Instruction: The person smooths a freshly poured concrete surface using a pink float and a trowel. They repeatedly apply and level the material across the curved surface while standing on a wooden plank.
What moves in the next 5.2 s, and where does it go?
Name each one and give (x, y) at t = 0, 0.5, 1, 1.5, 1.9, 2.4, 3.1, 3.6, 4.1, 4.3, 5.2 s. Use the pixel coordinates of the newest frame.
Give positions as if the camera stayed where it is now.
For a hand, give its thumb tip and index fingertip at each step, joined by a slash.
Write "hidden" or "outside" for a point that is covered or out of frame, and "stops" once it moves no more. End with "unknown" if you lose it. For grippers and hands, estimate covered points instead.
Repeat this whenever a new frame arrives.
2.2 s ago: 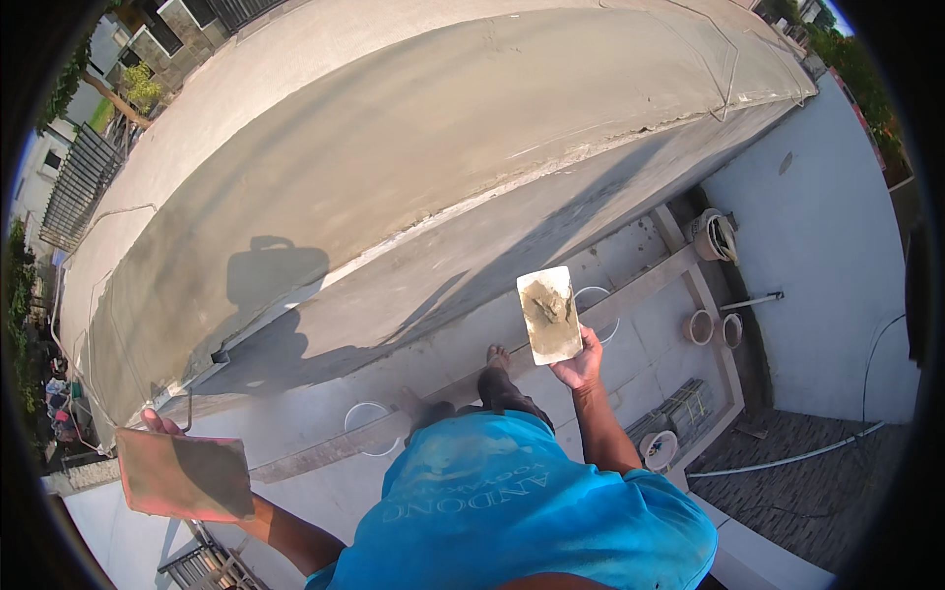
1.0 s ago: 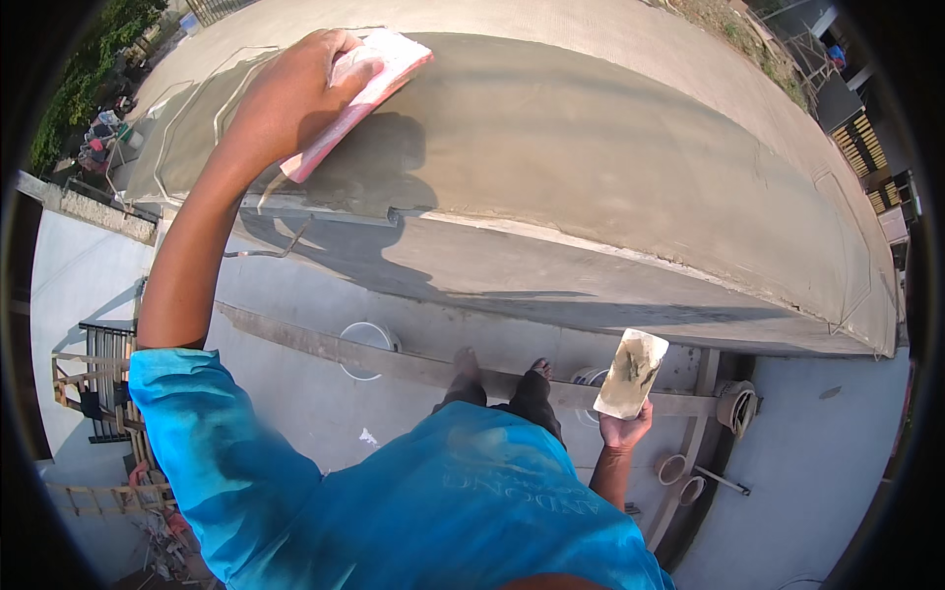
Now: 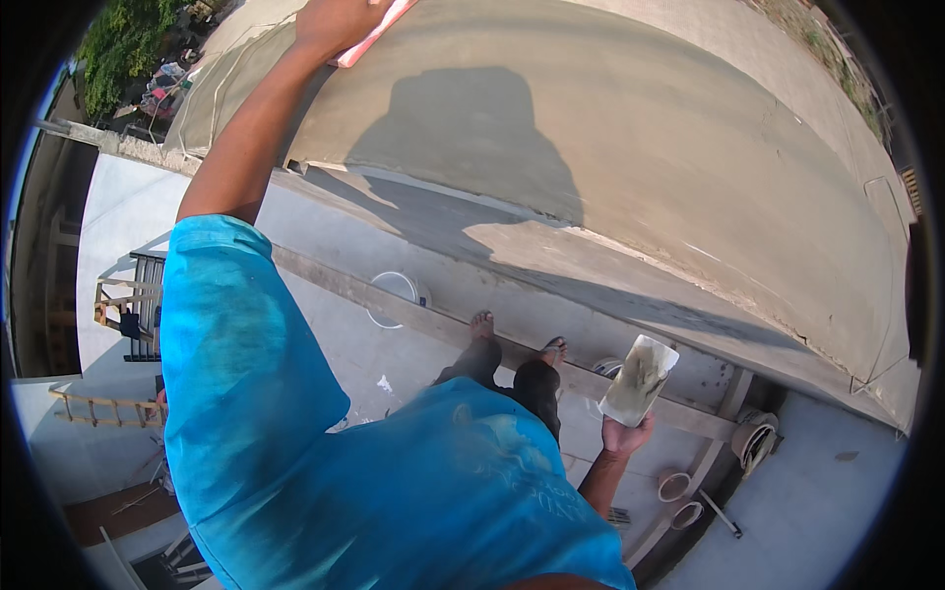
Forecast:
pink plastering float: (381, 25) (403, 50) (455, 91) (365, 105) (416, 131) (462, 102) (517, 76) (456, 86) (515, 80) (418, 127) (385, 38)
left hand: (372, 7)/(353, 7) (407, 15)/(388, 10) (439, 55)/(421, 26) (371, 69)/(351, 52) (405, 91)/(386, 66) (470, 61)/(453, 44) (494, 49)/(472, 27) (437, 65)/(417, 41) (472, 58)/(462, 38) (397, 102)/(386, 74) (392, 13)/(379, 12)

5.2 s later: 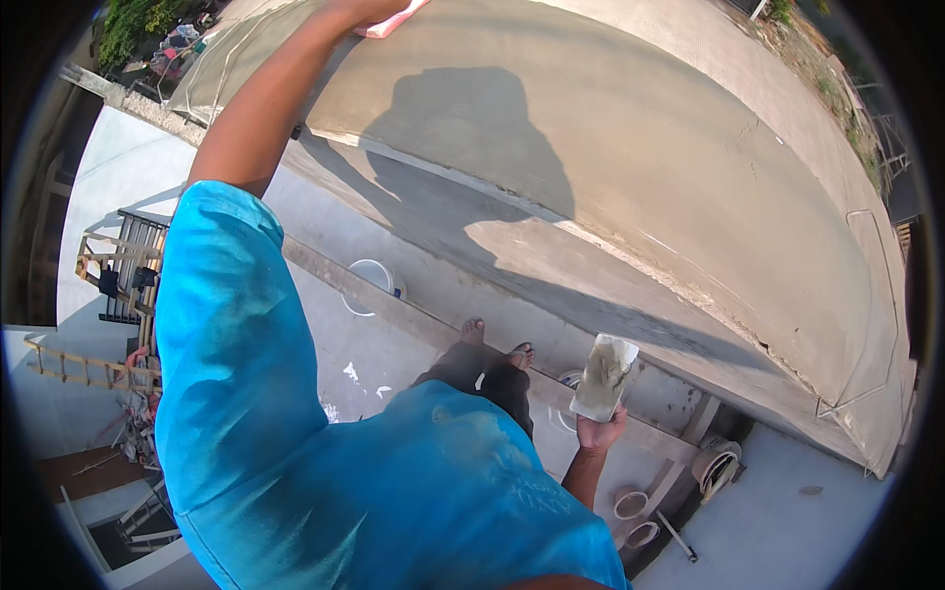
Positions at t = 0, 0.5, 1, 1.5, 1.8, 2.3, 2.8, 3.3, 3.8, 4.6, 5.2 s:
pink plastering float: (396, 18) (399, 42) (373, 65) (327, 77) (387, 38) (415, 88) (467, 121) (625, 186) (670, 235) (506, 326) (548, 339)
metal trowel with mortar: (604, 378) (602, 404) (600, 401) (597, 401) (601, 398) (597, 384) (600, 372) (595, 372) (595, 372) (624, 407) (618, 403)
left hand: outside (402, 14)/(411, 2) (388, 26)/(401, 10) (338, 43)/(351, 23) (386, 13)/outside (391, 59)/(403, 35) (437, 87)/(458, 65) (569, 156)/(597, 137) (640, 220)/(678, 202) (517, 310)/(536, 310) (567, 307)/(595, 349)
right hand: (620, 406)/(609, 381) (607, 430)/(604, 404) (608, 428)/(604, 402) (605, 425)/(600, 402) (610, 425)/(603, 401) (609, 409)/(600, 385) (615, 397)/(604, 374) (609, 397)/(599, 375) (611, 398)/(604, 376) (632, 446)/(629, 408) (626, 443)/(625, 411)

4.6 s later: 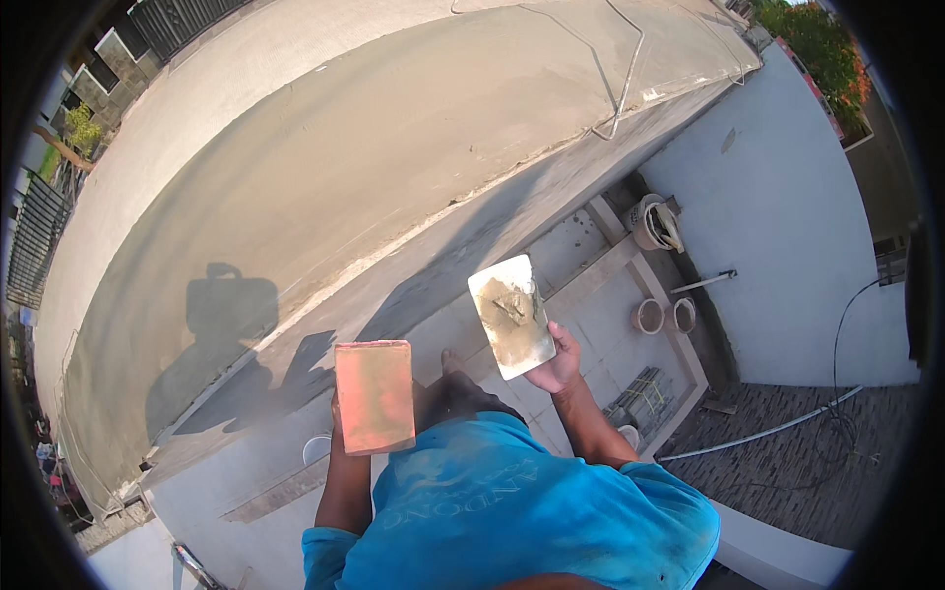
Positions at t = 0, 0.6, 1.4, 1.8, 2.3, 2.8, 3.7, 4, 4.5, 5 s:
pink plastering float: (375, 397) (400, 369) (456, 334) (449, 333) (450, 346) (457, 340) (505, 317) (498, 321) (655, 318) (644, 102)
metal trowel with mortar: (512, 316) (494, 330) (520, 289) (510, 293) (503, 298) (510, 292) (545, 237) (538, 239) (541, 247) (485, 291)
left hand: (363, 383)/(377, 361) (378, 340)/(433, 328) (443, 317)/(473, 284) (425, 317)/(459, 285) (486, 327)/(474, 306) (497, 317)/(491, 303) (474, 283)/(514, 256) (484, 282)/(506, 260) (522, 266)/(515, 240) (463, 311)/(457, 274)
right hand: (554, 324)/(517, 310) (536, 339)/(509, 323) (521, 389)/(500, 385) (615, 183)/(620, 170) (541, 57)/(528, 46) (548, 54)/(541, 46) (535, 324)/(492, 330) (530, 332)/(489, 327) (676, 337)/(646, 287) (645, 74)/(639, 47)

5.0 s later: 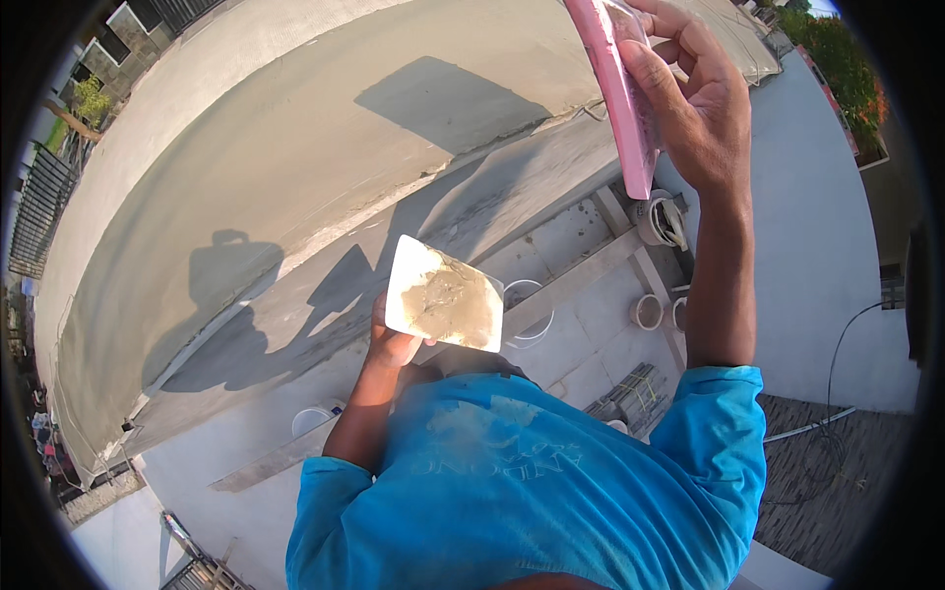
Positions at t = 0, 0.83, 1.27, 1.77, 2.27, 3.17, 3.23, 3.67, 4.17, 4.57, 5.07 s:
pink plastering float: (620, 86) (396, 180) (504, 15) (468, 108) (373, 51) outside outside outside (241, 46) (190, 89) (137, 117)
metal trowel with mortar: (444, 295) (338, 376) (332, 390) (330, 374) (327, 385) (314, 406) (313, 412) (316, 419) (314, 420) (315, 432) (260, 423)
left hand: (418, 316)/(417, 275) (326, 387)/(319, 363) (324, 404)/(317, 385) (318, 385)/(313, 369) (315, 402)/(314, 387) (303, 417)/(299, 408) (303, 423)/(300, 415) (308, 434)/(304, 424) (308, 447)/(283, 420) (310, 471)/(282, 431) (246, 465)/(237, 418)
right hand: (619, 50)/(616, 17) (384, 150)/(360, 121) outside (460, 75)/(440, 39) (360, 13)/(371, 5) outside outside outside (222, 58)/(223, 48) (174, 94)/(174, 98) (106, 139)/(102, 128)

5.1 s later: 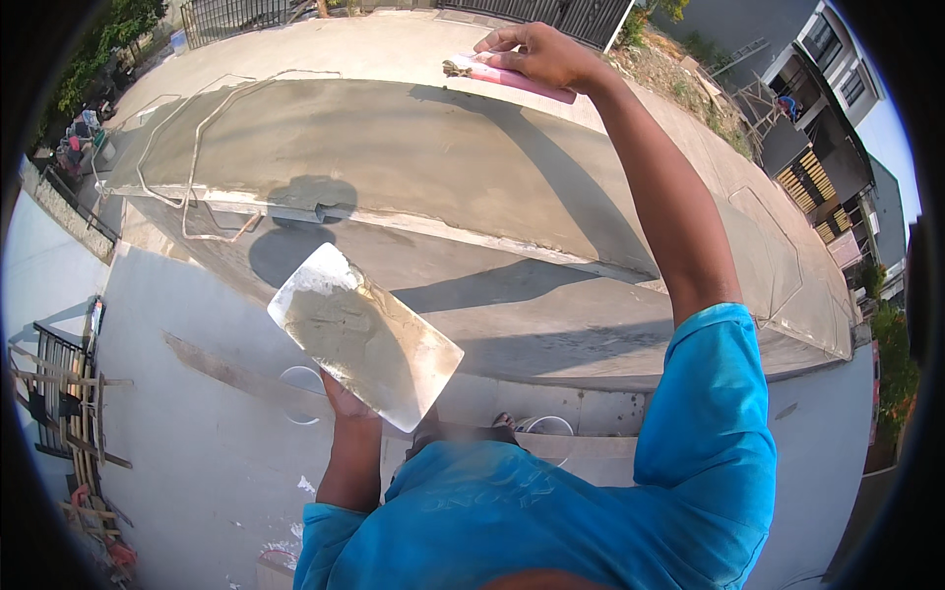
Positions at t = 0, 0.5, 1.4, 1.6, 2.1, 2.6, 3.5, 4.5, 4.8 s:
pink plastering float: (509, 78) (485, 169) (591, 245) (644, 232) (632, 272) (653, 307) (620, 341) (705, 229) (553, 128)
right hand: (484, 61)/(477, 49) (502, 204)/(490, 178) (591, 269)/(605, 239) (641, 263)/(645, 239) (618, 309)/(603, 302) (666, 316)/(656, 273) (626, 342)/(637, 316) (706, 206)/(711, 187) (545, 104)/(544, 91)

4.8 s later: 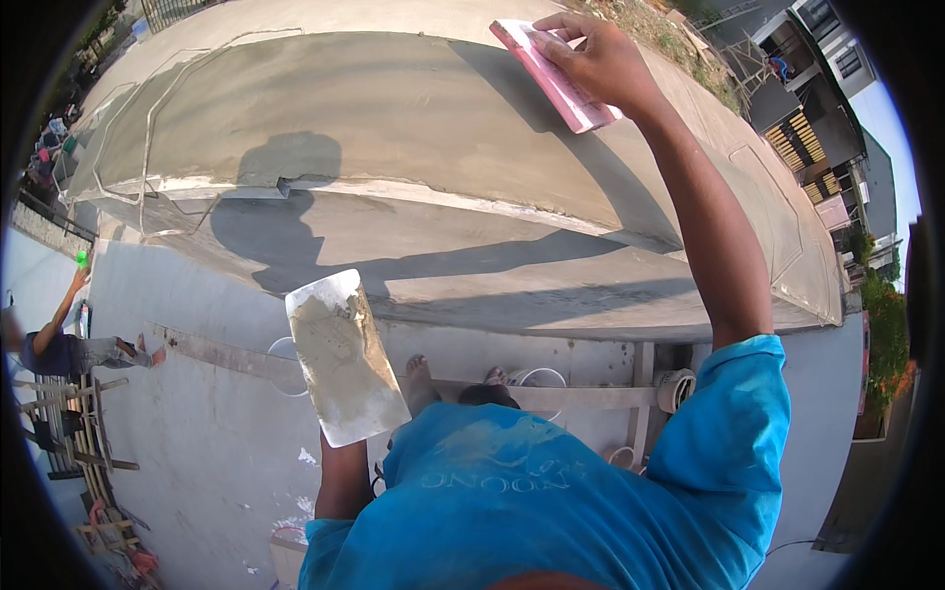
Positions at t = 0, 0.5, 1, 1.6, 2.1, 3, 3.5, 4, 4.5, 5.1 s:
pink plastering float: (555, 75) (495, 32) (493, 35) (513, 43) (440, 92) (558, 32) (515, 54) (451, 34) (498, 89) (544, 164)
metal trowel with mortar: hidden hidden hidden hidden hidden hidden (326, 353) (308, 372) (309, 383) (300, 386)
right hand: (547, 49)/(543, 35) (467, 11)/(468, 6) (466, 19)/(464, 14) (483, 15)/(484, 14) (425, 65)/(409, 41) (546, 9)/(544, 0) (491, 36)/(489, 25) (434, 16)/(433, 9) (478, 62)/(464, 57) (538, 158)/(512, 141)

